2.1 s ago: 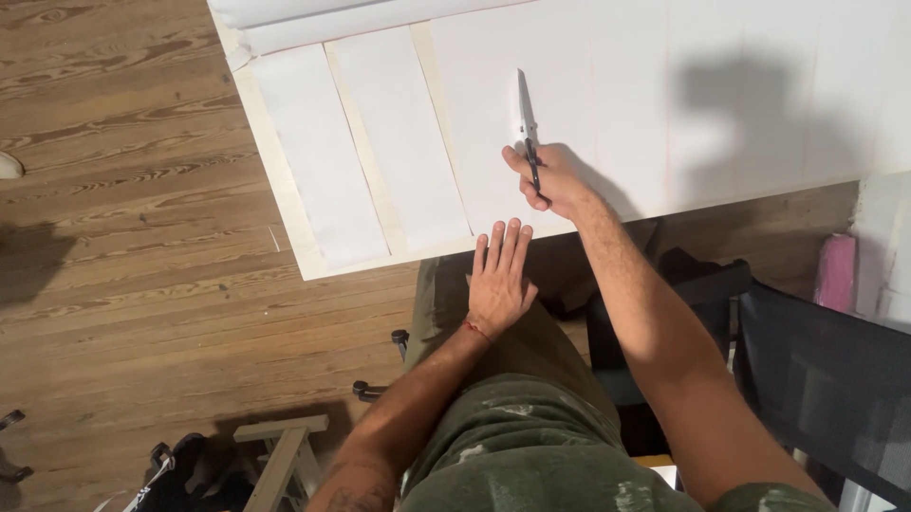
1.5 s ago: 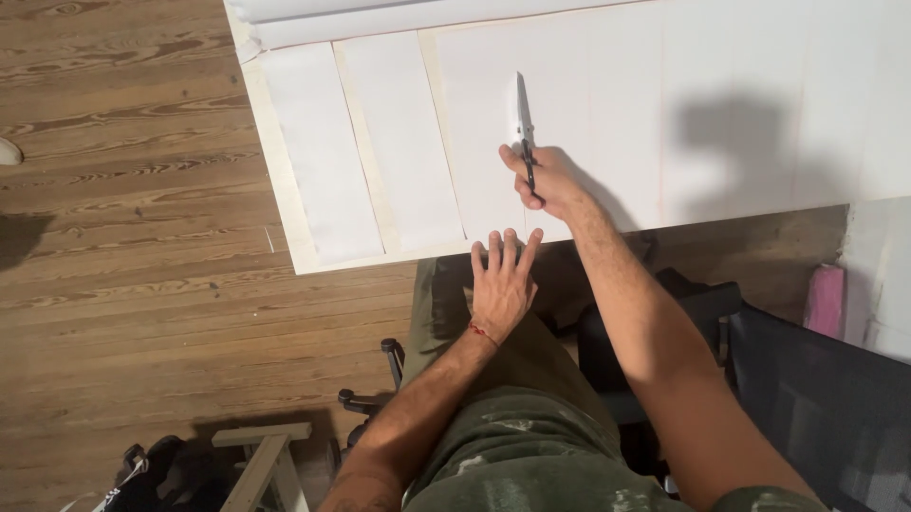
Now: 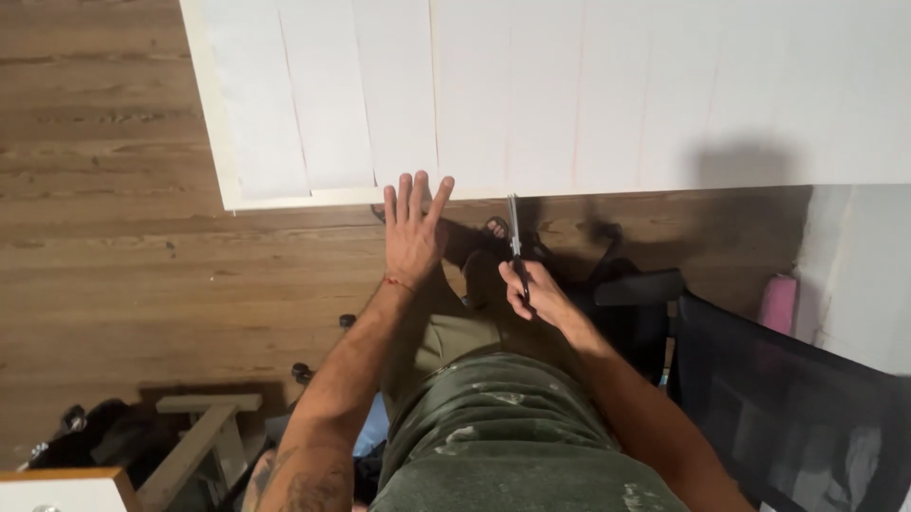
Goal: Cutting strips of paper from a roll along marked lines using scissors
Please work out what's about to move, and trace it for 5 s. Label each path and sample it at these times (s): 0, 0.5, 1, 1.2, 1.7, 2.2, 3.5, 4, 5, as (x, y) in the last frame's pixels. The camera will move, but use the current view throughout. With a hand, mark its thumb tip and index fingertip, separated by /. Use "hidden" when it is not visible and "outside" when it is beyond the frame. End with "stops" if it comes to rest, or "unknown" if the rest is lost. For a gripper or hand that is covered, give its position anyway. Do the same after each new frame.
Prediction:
black-handled scissors: (517, 253) (513, 233) (510, 230) (509, 230) (510, 221) (509, 196) (514, 102) (518, 73) (516, 27)
white paper strip: (473, 78) (473, 78) (473, 78) (473, 78) (473, 78) (473, 78) (473, 78) (473, 78) (471, 54)
left hand: (437, 219)/(450, 180) (440, 218)/(449, 180) (442, 215)/(450, 178) (466, 223)/(486, 183) (506, 221)/(506, 185) (507, 224)/(504, 186) (499, 243)/(506, 190) (504, 235)/(513, 186) (519, 232)/(529, 176)
right hand: (499, 260)/(509, 293) (494, 249)/(501, 273) (487, 246)/(497, 269) (487, 247)/(497, 270) (486, 236)/(495, 260) (483, 210)/(494, 236) (486, 111)/(502, 149) (491, 80)/(508, 114) (486, 33)/(501, 67)

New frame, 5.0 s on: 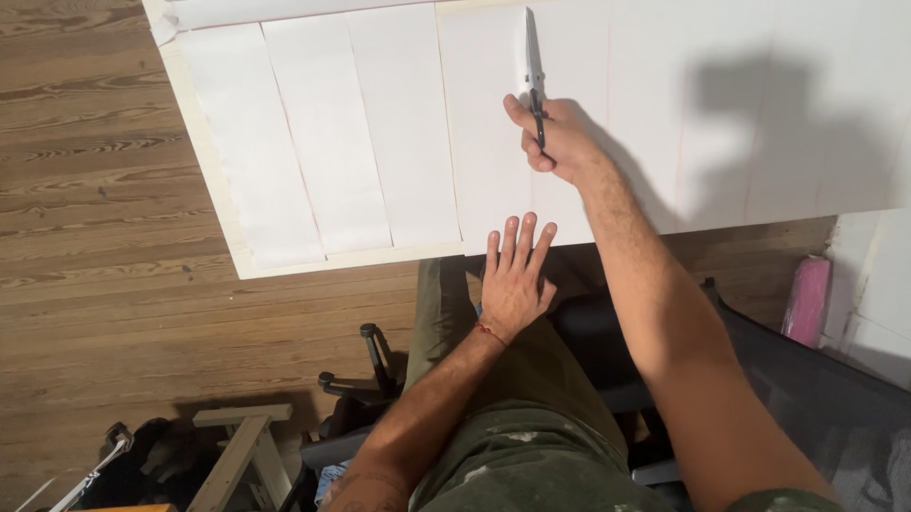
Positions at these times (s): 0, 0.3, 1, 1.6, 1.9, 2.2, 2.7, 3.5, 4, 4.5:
black-handled scissors: (535, 82) (536, 60) (597, 295) (590, 275) (588, 275) (594, 279) (592, 250) (597, 205) (602, 167) (602, 131)
white paper strip: (490, 131) (490, 128) (463, 142) stops
left hand: (543, 279)/(553, 226) (543, 280)/(552, 226) (533, 262)/(535, 213) (526, 256)/(533, 212) (537, 260)/(548, 217) (569, 275)/(585, 230) (580, 269)/(585, 231) (572, 281)/(583, 232) stops
right hand: (503, 94)/(519, 122) (506, 80)/(516, 106) (584, 309)/(582, 332) (570, 291)/(573, 308) (566, 293)/(574, 314) (570, 291)/(578, 314) (571, 266)/(574, 286) (577, 218)/(583, 250) (577, 181)/(586, 216) (574, 144)/(586, 178)

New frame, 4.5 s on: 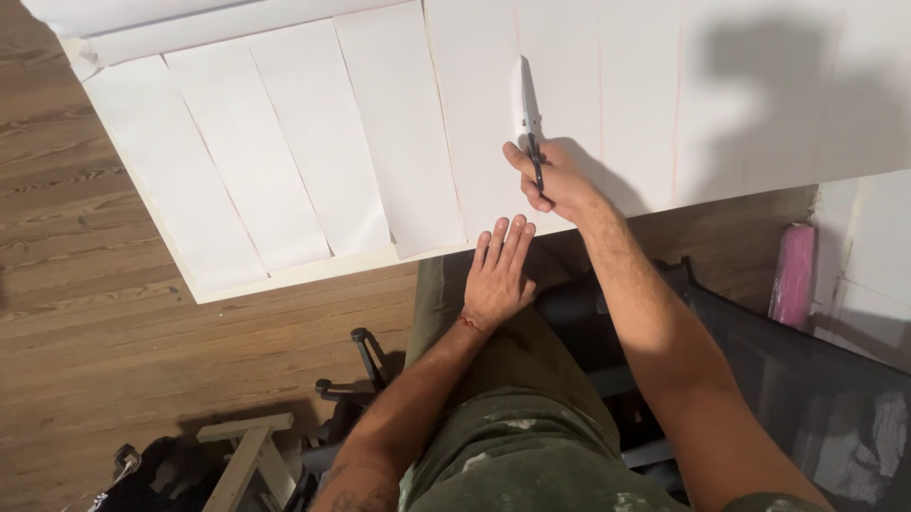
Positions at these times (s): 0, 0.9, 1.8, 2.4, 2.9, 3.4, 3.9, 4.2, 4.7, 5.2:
black-handled scissors: (530, 127) (524, 55) (634, 247) (680, 257) (667, 275) (613, 274) (591, 277) (583, 274) (579, 260) (579, 256)
white paper strip: (481, 117) (481, 117) (474, 130) (391, 95) (419, 191) stops
left hand: (527, 277)/(532, 227) (520, 273)/(532, 226) (514, 266)/(531, 239) (321, 172)/(320, 152) (453, 266)/(439, 236) (573, 274)/(569, 216) (533, 270)/(541, 220) (523, 266)/(535, 220) stops
right hand: (503, 142)/(521, 174) (493, 69)/(516, 104) (613, 268)/(609, 288) (653, 279)/(658, 289) (643, 287)/(637, 304) (595, 292)/(592, 309) (576, 300)/(578, 317) (568, 292)/(568, 313) (559, 283)/(567, 302) (559, 279)/(568, 297)

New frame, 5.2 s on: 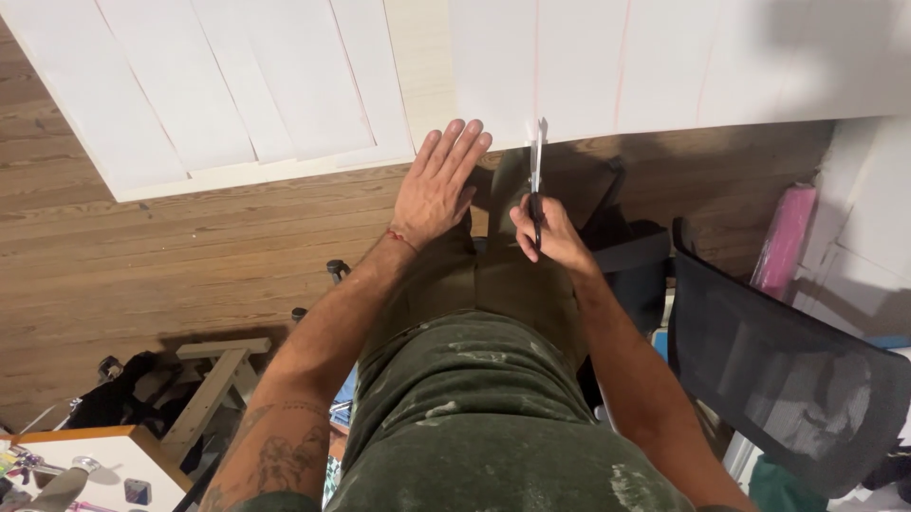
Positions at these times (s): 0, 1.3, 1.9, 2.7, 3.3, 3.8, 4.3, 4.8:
black-handled scissors: (537, 183) (539, 181) (537, 178) (538, 167) (540, 133) (542, 108) (543, 74) (539, 34)
left hand: (475, 189)/(489, 136) (476, 186)/(489, 136) (483, 187)/(491, 135) (522, 188)/(530, 134) (515, 199)/(531, 134) stops
right hand: (513, 207)/(522, 228) (516, 202)/(521, 228) (512, 203)/(520, 226) (510, 187)/(525, 217) (507, 149)/(525, 184) (515, 123)/(531, 161) (516, 87)/(525, 126) (509, 42)/(531, 105)

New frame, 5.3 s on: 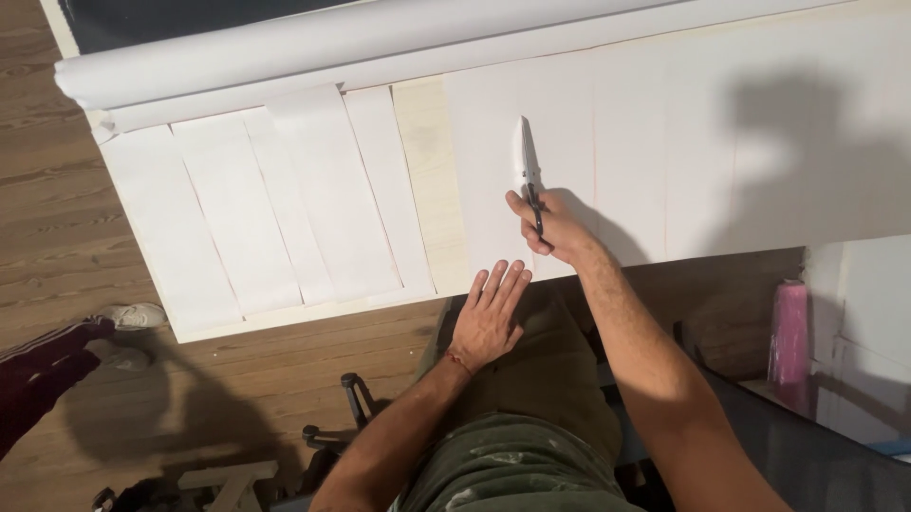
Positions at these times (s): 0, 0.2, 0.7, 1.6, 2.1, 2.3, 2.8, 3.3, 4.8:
black-handled scissors: (528, 179) (526, 170) (525, 139) (532, 116) (568, 146) (513, 146) (492, 312) (528, 392) (668, 294)
white paper strip: (488, 176) (488, 176) (488, 176) (459, 199) (473, 266) (507, 389) (608, 424) (640, 485) (407, 228)
left hand: (516, 323)/(529, 273) (516, 322)/(529, 272) (515, 321)/(529, 273) (494, 297)/(502, 280) (445, 303)/(440, 278) (494, 455)/(504, 451) (854, 464)/(827, 412) outside (572, 222)/(556, 177)
right hand: (504, 190)/(521, 221) (501, 180)/(520, 208) (497, 148)/(517, 177) (512, 121)/(526, 152) (558, 173)/(561, 182) (521, 164)/(516, 189) (528, 351)/(514, 345) (614, 406)/(572, 403) (647, 320)/(653, 326)

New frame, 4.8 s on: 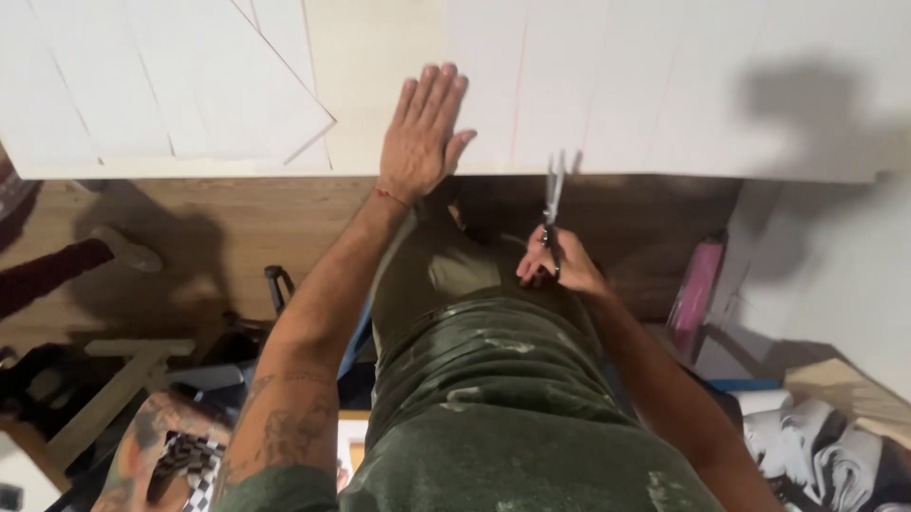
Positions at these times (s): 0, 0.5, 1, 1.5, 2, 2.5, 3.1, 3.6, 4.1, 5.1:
black-handled scissors: (552, 218) (512, 215) (507, 199) (506, 203) (505, 197) (507, 180) (512, 154) (516, 131) (519, 96) (519, 83)
left hand: (470, 127)/(462, 73) (463, 119)/(457, 72) (459, 119)/(455, 76) (476, 163)/(487, 120) (490, 195)/(502, 159) (490, 197)/(502, 161) (482, 206)/(502, 162) (482, 210)/(501, 164) (483, 210)/(502, 164) (511, 196)/(525, 150)
right hand: (527, 239)/(533, 246) (490, 236)/(495, 249) (483, 219)/(491, 237) (480, 222)/(494, 239) (478, 212)/(483, 236) (482, 195)/(487, 222) (485, 162)/(489, 199) (493, 141)/(496, 175) (492, 97)/(502, 160) (491, 81)/(505, 148)

